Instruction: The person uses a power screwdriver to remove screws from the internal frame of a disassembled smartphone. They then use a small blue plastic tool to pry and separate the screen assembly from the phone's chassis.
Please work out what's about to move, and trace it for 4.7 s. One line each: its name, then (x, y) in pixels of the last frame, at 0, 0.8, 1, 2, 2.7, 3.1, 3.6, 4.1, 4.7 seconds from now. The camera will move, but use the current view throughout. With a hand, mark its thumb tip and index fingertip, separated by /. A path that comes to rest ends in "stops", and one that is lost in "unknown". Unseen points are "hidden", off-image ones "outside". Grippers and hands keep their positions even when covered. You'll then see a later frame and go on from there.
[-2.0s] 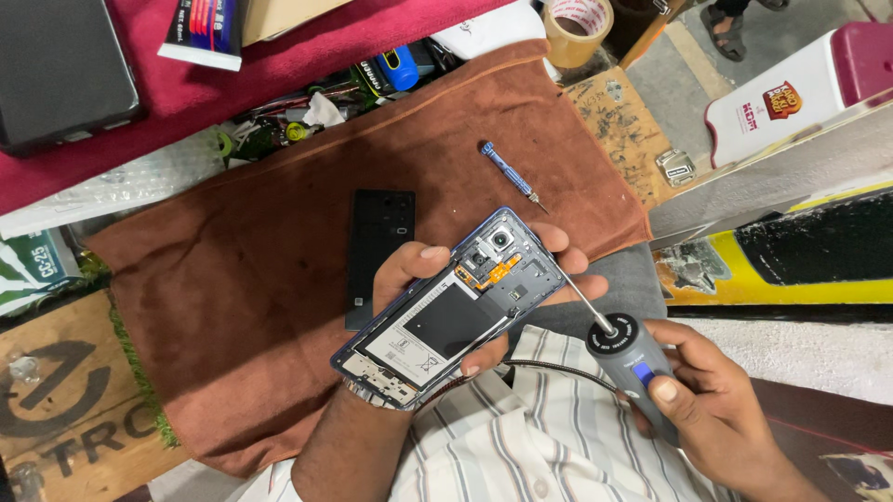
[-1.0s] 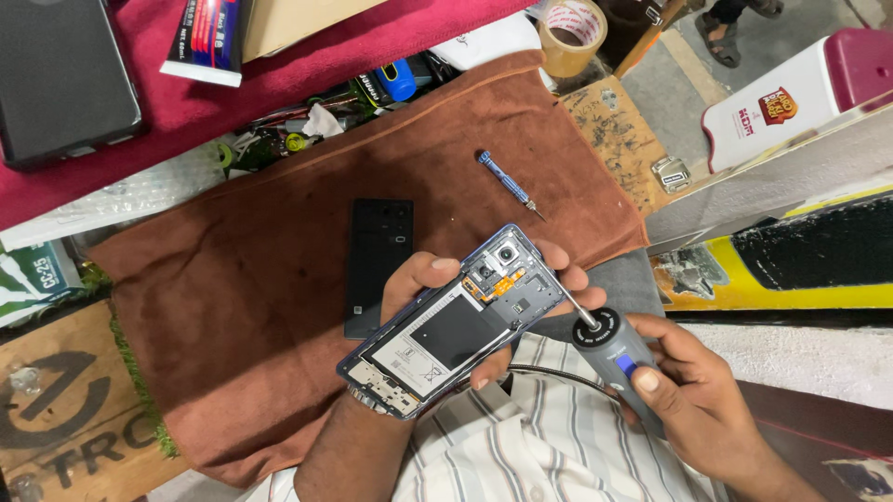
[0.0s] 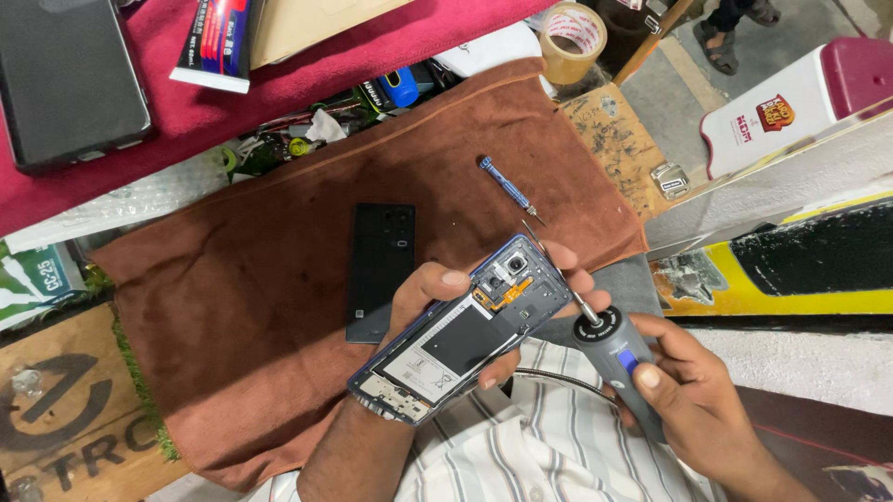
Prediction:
left hand: (459, 269)/(565, 263) (450, 262)/(545, 258) (450, 263)/(549, 253) (457, 264)/(549, 251) (463, 266)/(558, 262) (463, 269)/(565, 259) (461, 266)/(568, 256) (462, 264)/(559, 262) (452, 271)/(541, 251)

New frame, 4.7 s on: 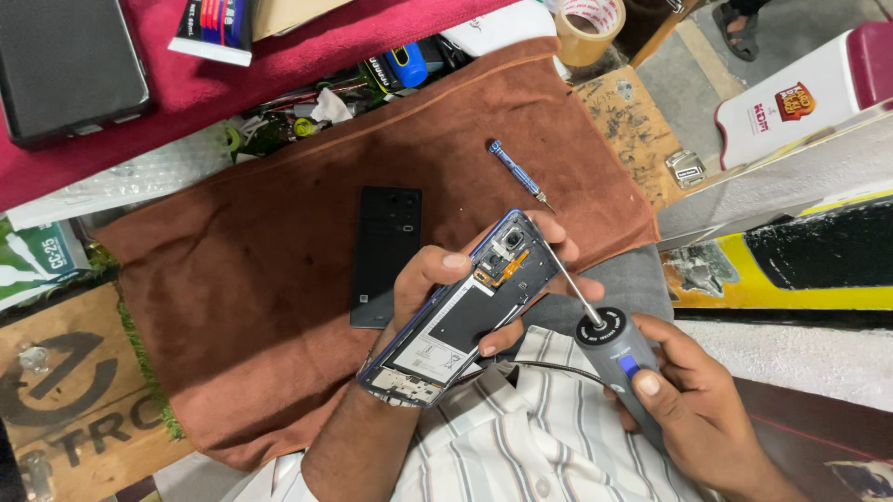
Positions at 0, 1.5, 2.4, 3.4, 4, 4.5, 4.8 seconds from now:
blue smartphone with exposed internals: (458, 310) (463, 310) (463, 315) (375, 308) (317, 381) (353, 382) (347, 379)
gray corded power screwdriver: (624, 364) (621, 358) (633, 359) (658, 308) (779, 263) (761, 267) (757, 271)
left hand: (460, 260)/(552, 241) (463, 256)/(554, 239) (468, 241)/(569, 265) (435, 222)/(512, 241) (377, 306)/(459, 352) (413, 310)/(462, 374) (396, 307)/(453, 378)
right hand: (638, 376)/(622, 327) (636, 371)/(618, 325) (648, 370)/(630, 326) (668, 346)/(647, 277) (747, 296)/(718, 235) (744, 317)/(721, 242) (746, 330)/(723, 247)

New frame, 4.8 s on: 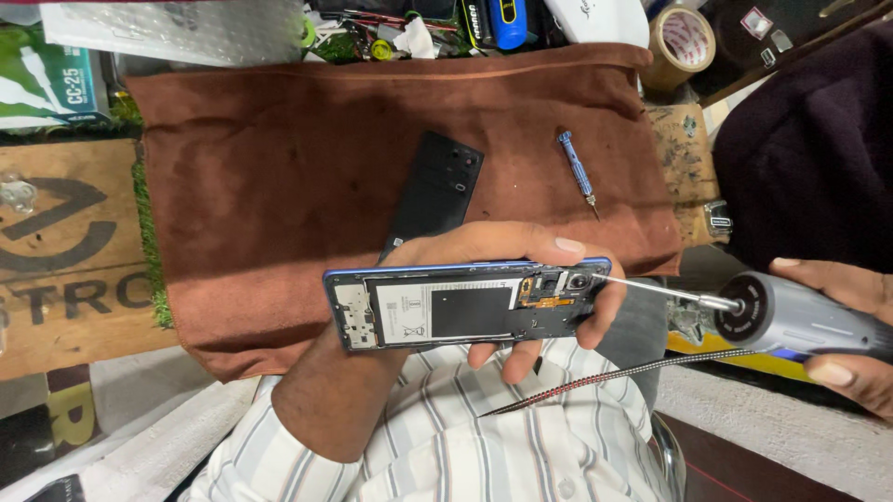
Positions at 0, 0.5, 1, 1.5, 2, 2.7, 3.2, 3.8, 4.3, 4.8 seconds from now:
blue smartphone with exposed internals: (467, 304) (464, 305) (472, 304) (475, 307) (478, 306) (479, 310) (481, 301) (512, 282) (540, 285) (544, 280)
gray corded power screwdriver: (788, 318) (765, 314) (764, 309) (754, 309) (751, 309) (744, 311) (738, 312) (694, 355) (611, 371) (605, 366)
left hand: (573, 239)/(579, 331) (572, 238)/(579, 319) (579, 240)/(581, 318) (575, 244)/(589, 319) (575, 243)/(587, 319) (576, 250)/(592, 317) (566, 229)/(606, 292) (582, 176)/(629, 226) (584, 175)/(633, 220) (576, 164)/(636, 206)
right hand: (774, 365)/(753, 292) (776, 367)/(749, 301) (778, 350)/(753, 310) (769, 350)/(745, 314) (776, 346)/(752, 313) (761, 355)/(727, 274) (750, 352)/(723, 278) (712, 370)/(702, 301) (626, 391)/(610, 337) (626, 388)/(611, 339)

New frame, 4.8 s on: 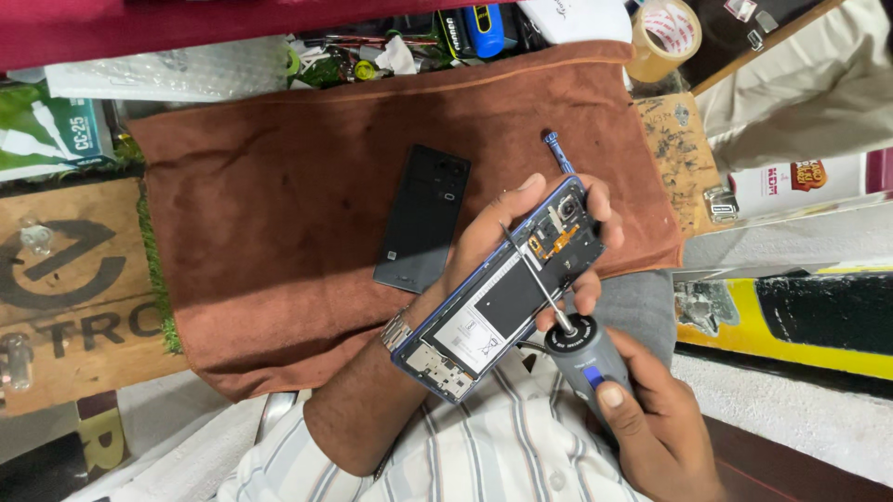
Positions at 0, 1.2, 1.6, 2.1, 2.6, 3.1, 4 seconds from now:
blue smartphone with exposed internals: (497, 290) (514, 286) (516, 286) (499, 225) (524, 221) stops
gray corded power screwdriver: (590, 368) (621, 359) (617, 358) (636, 343) (629, 347) (610, 374) (649, 340)
left hand: (532, 174)/(593, 211) (551, 187)/(608, 238) (556, 203)/(613, 232) (470, 164)/(483, 124) (618, 216)/(625, 211) (631, 210)/(646, 212) (440, 92)/(420, 115)
right hand: (610, 390)/(596, 341) (642, 371)/(619, 329) (638, 369)/(615, 328) (613, 382)/(621, 325) (598, 384)/(618, 315) (593, 432)/(580, 358) (631, 368)/(624, 350)

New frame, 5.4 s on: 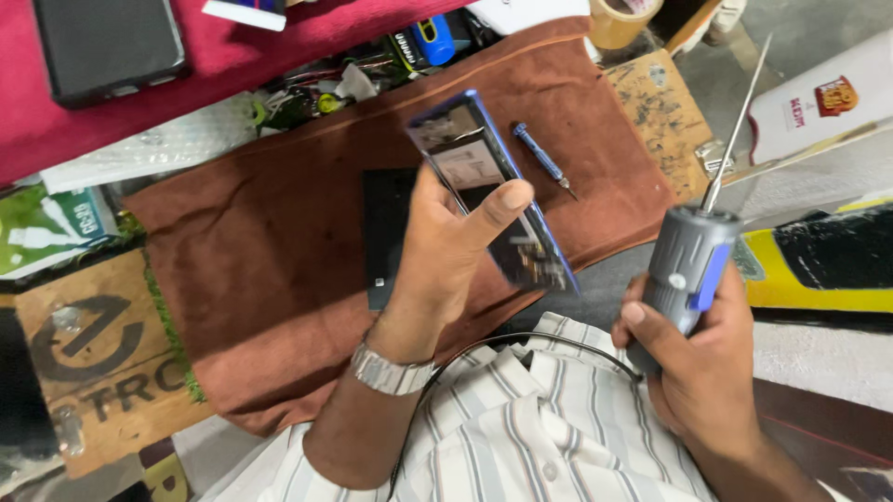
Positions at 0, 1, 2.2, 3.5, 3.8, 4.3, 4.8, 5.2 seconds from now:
blue smartphone with exposed internals: (493, 195) (561, 231) (497, 241) (517, 251) (524, 256) (516, 252) stops
gray corded power screwdriver: (688, 272) (685, 231) (602, 358) (593, 357) stops
left hand: (528, 176)/(497, 135) (585, 213)/(575, 172) (341, 214)/(539, 199) (387, 222)/(502, 199) (402, 231)/(518, 209) (392, 216)/(506, 193) (377, 211)/(490, 182) (388, 212)/(501, 199)
right hand: (631, 307)/(666, 259) (614, 282)/(674, 217) (620, 390)/(600, 323) (607, 382)/(611, 315) (610, 387)/(617, 324) (615, 387)/(618, 328) (612, 379)/(612, 324) (612, 378)/(611, 321)

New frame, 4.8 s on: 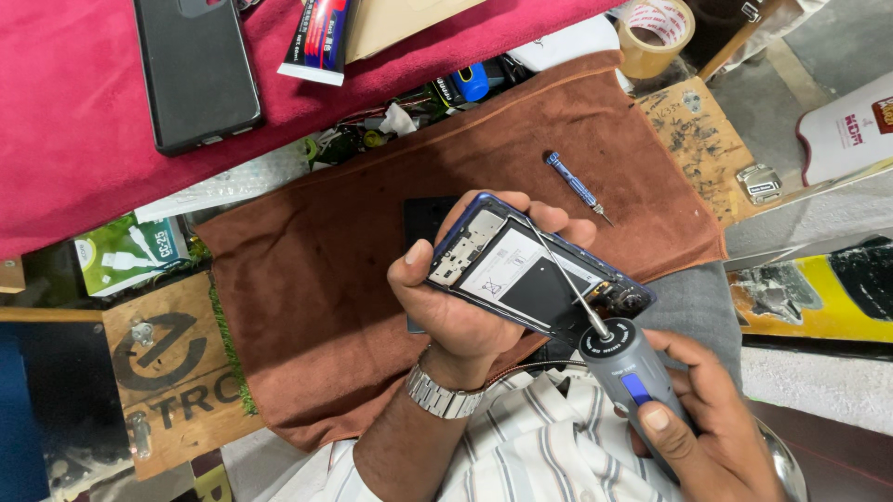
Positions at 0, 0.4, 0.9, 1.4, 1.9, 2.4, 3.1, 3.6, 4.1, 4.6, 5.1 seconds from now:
blue smartphone with exposed internals: (534, 272) (537, 277) (538, 284) (534, 278) (527, 279) (525, 280) (528, 286) (521, 267) (516, 263) (516, 262) (504, 261)
gray corded power screwdriver: (629, 376) (629, 374) (636, 372) (637, 369) (636, 369) (642, 363) (649, 353) (626, 354) (617, 362) (615, 359) (826, 336)
left hand: (411, 243)/(515, 213) (421, 245)/(526, 229) (428, 250)/(540, 232) (421, 241)/(534, 227) (425, 241)/(533, 229) (432, 235)/(544, 233) (440, 231)/(543, 237) (413, 237)/(505, 197) (399, 241)/(486, 200) (402, 238)/(490, 202) (384, 219)/(470, 183)
right hand: (650, 401)/(649, 343) (649, 399)/(647, 340) (655, 402)/(652, 337) (658, 397)/(654, 338) (656, 395)/(650, 335) (664, 387)/(657, 334) (668, 381)/(661, 325) (651, 384)/(638, 330) (639, 381)/(629, 334) (637, 383)/(621, 335) (809, 439)/(736, 277)

